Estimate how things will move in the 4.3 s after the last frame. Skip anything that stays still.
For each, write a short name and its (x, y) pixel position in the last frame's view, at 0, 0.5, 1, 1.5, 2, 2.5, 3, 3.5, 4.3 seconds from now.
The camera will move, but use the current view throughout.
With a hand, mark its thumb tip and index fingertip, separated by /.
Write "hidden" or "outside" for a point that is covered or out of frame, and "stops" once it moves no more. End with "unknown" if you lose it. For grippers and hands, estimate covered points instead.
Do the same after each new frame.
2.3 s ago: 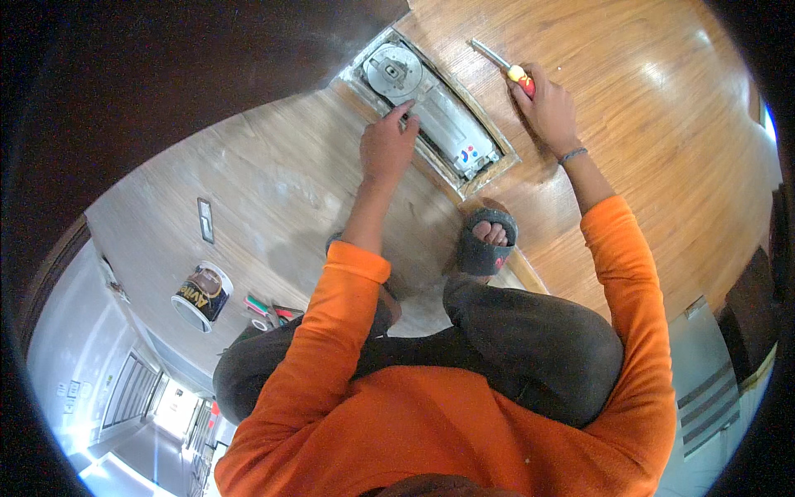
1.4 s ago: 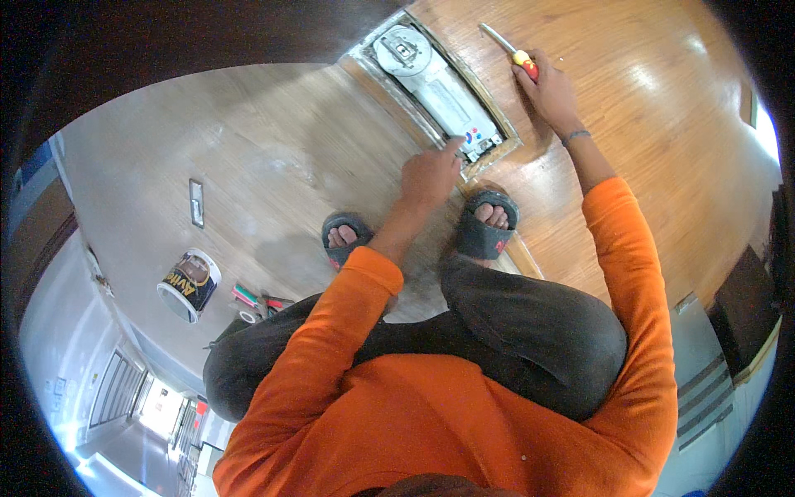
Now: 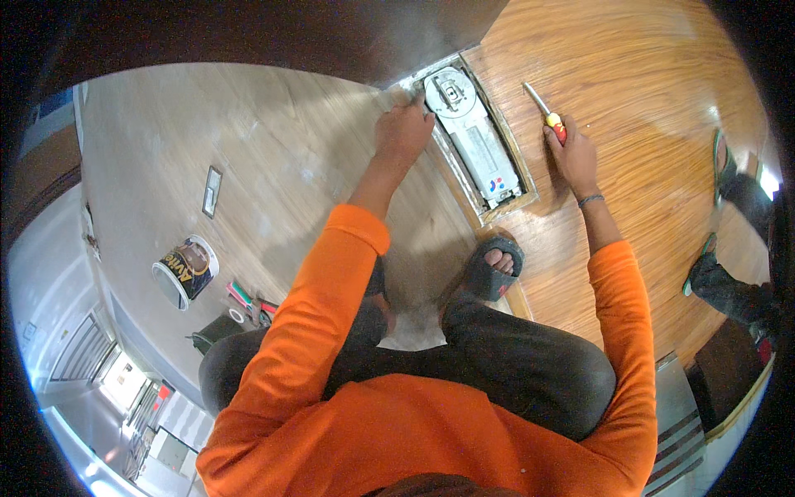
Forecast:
screwdriver with red and yellow handle: (551, 118) (549, 119) (550, 120) (548, 121) (549, 120) (548, 118) (545, 116) (547, 183) (520, 218)
left hand: (430, 116)/(420, 94) (380, 124)/(372, 133) (381, 130)/(372, 139) (380, 130)/(370, 139) (393, 125)/(384, 128) (399, 123)/(389, 134) (390, 119)/(389, 127) (386, 484)/(480, 496) (403, 492)/outside
right hand: (547, 129)/(560, 120) (547, 129)/(558, 121) (547, 130)/(559, 121) (546, 130)/(557, 123) (546, 132)/(557, 123) (546, 130)/(558, 122) (541, 128)/(553, 119) (550, 196)/(556, 178) (527, 215)/(517, 215)

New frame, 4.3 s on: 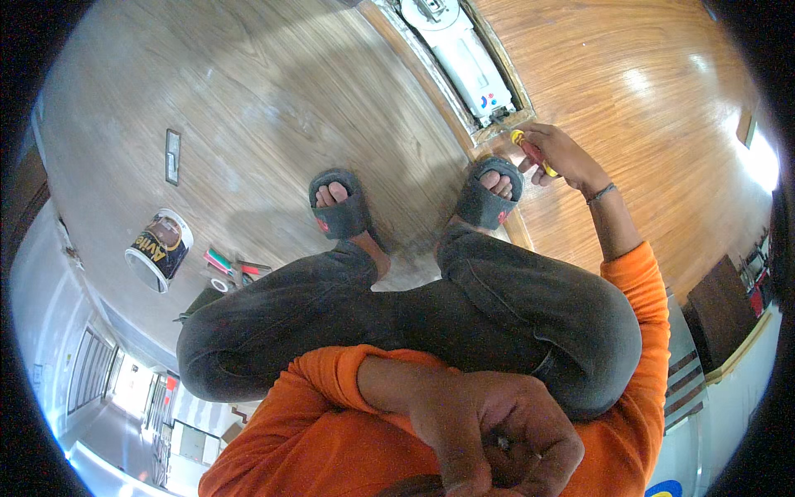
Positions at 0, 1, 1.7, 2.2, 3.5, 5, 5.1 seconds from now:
screwdriver with red and yellow handle: (519, 138) (518, 135) (520, 135) (522, 135) (526, 122) (526, 130) (526, 130)
left hand: outside (384, 482)/(437, 494) (589, 191)/(562, 176) (333, 201)/(316, 198) (437, 137)/(412, 130) (525, 152)/(536, 167) (525, 151)/(537, 166)
right hand: (527, 133)/(515, 135) (528, 133)/(523, 142) (505, 130)/(522, 141) (508, 128)/(513, 134) (519, 125)/(531, 136) stops

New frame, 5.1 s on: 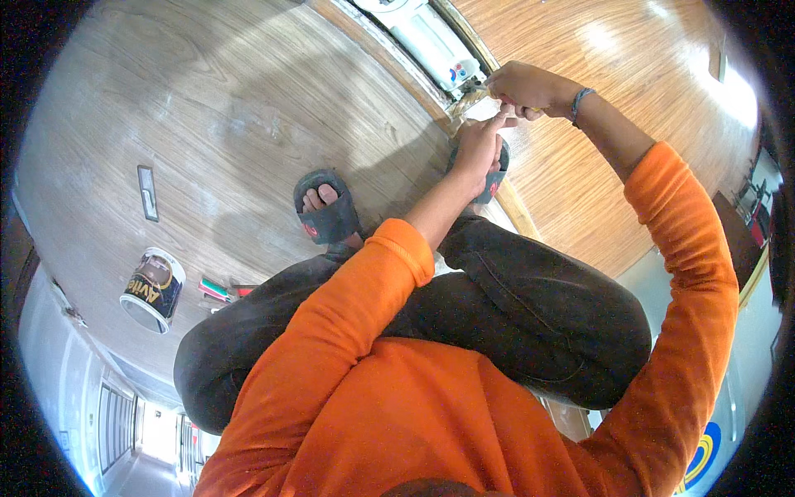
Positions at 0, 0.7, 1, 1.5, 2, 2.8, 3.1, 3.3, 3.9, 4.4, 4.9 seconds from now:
screwdriver with red and yellow handle: (499, 96) (480, 96) (484, 92) (485, 95) (497, 99) (491, 95) (494, 93) (497, 92) (501, 79) stops
left hand: (502, 116)/(517, 130) (478, 98)/(490, 112) (480, 90)/(483, 104) (479, 85)/(485, 104) (488, 90)/(500, 100) (485, 84)/(495, 96) (485, 88)/(492, 99) (488, 93)/(494, 104) (481, 103)/(476, 99) (482, 109)/(462, 96) (484, 116)/(456, 92)
right hand: (495, 97)/(508, 102) (495, 100)/(496, 96) (494, 99)/(491, 87) (494, 95)/(501, 87) (501, 104)/(509, 90) (501, 92)/(504, 82) (505, 98)/(516, 96) (511, 93)/(518, 89) (518, 80)/(518, 71) (512, 77)/(519, 73) (514, 73)/(520, 70)

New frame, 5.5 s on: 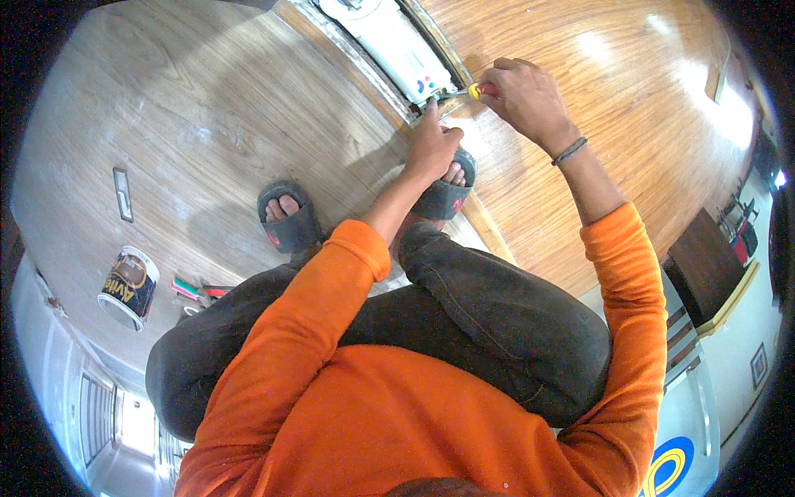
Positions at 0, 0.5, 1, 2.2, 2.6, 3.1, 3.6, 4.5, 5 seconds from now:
screwdriver with red and yellow handle: (476, 91) (473, 89) (470, 92) (469, 103) (467, 106) (465, 107) (464, 106) (454, 107) (455, 106)
left hand: (457, 132)/(431, 101) (458, 128)/(442, 103) (453, 126)/(431, 97) (455, 123)/(448, 105) (454, 124)/(452, 106) (452, 125)/(454, 110) (451, 125)/(449, 111) (459, 127)/(437, 100) (460, 125)/(435, 98)
right hand: (489, 92)/(494, 84) (484, 86)/(490, 81) (486, 91)/(493, 88) (477, 108)/(490, 111) (474, 108)/(488, 111) (471, 107)/(488, 111) (472, 109)/(489, 115) (466, 112)/(471, 104) (467, 106)/(472, 94)

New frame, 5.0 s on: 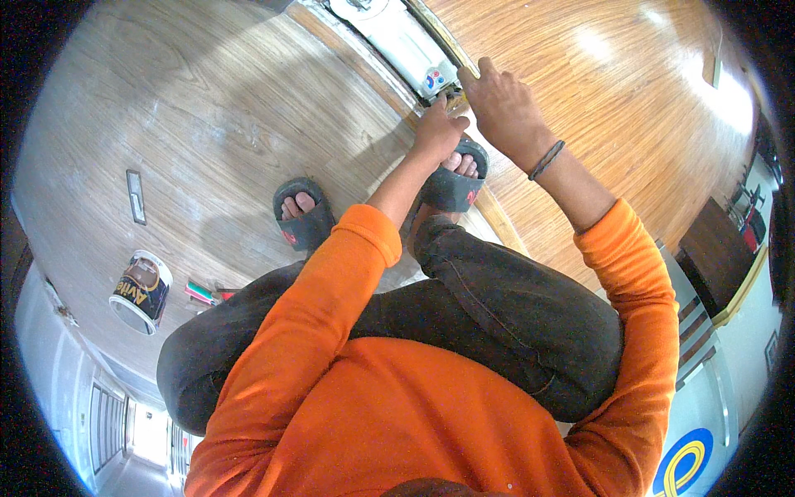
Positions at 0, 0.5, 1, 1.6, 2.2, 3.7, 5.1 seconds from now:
screwdriver with red and yellow handle: (463, 98) (458, 101) (460, 102) (455, 102) (460, 102) (485, 88) (504, 77)
left hand: (468, 119)/(443, 95) (464, 118)/(440, 95) (471, 117)/(446, 101) (466, 119)/(444, 98) (468, 122)/(448, 102) (459, 114)/(445, 94) (447, 92)/(445, 96)
right hand: (475, 98)/(479, 86) (478, 103)/(473, 78) (472, 101)/(461, 63) (476, 100)/(461, 66) (473, 97)/(465, 72) (505, 86)/(494, 75) (517, 87)/(519, 72)

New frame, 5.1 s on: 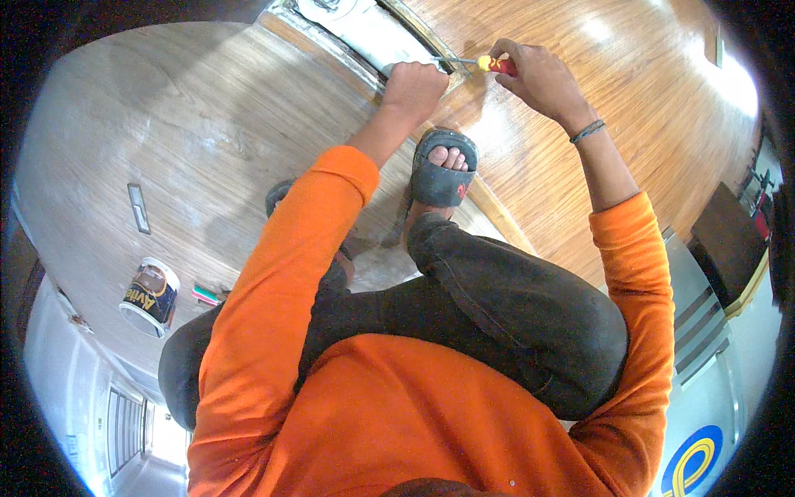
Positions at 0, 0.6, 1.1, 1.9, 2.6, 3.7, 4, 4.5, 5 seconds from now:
screwdriver with red and yellow handle: (486, 62) (487, 58) (470, 48) (447, 53) (452, 51) (505, 84) (504, 83) (502, 82) (503, 75)
left hand: (430, 83)/(429, 88) (425, 79)/(423, 81) outside outside outside/(332, 10) (346, 5)/(331, 18) (341, 5)/(332, 20) (341, 2)/(339, 18) (342, 2)/(339, 17)
right hand: (501, 72)/(502, 56) (501, 67)/(503, 52) (481, 50)/(493, 47) (453, 52)/(461, 52) (455, 51)/(464, 45) (503, 91)/(517, 84) (499, 89)/(511, 77) (497, 89)/(510, 75) (504, 85)/(507, 69)

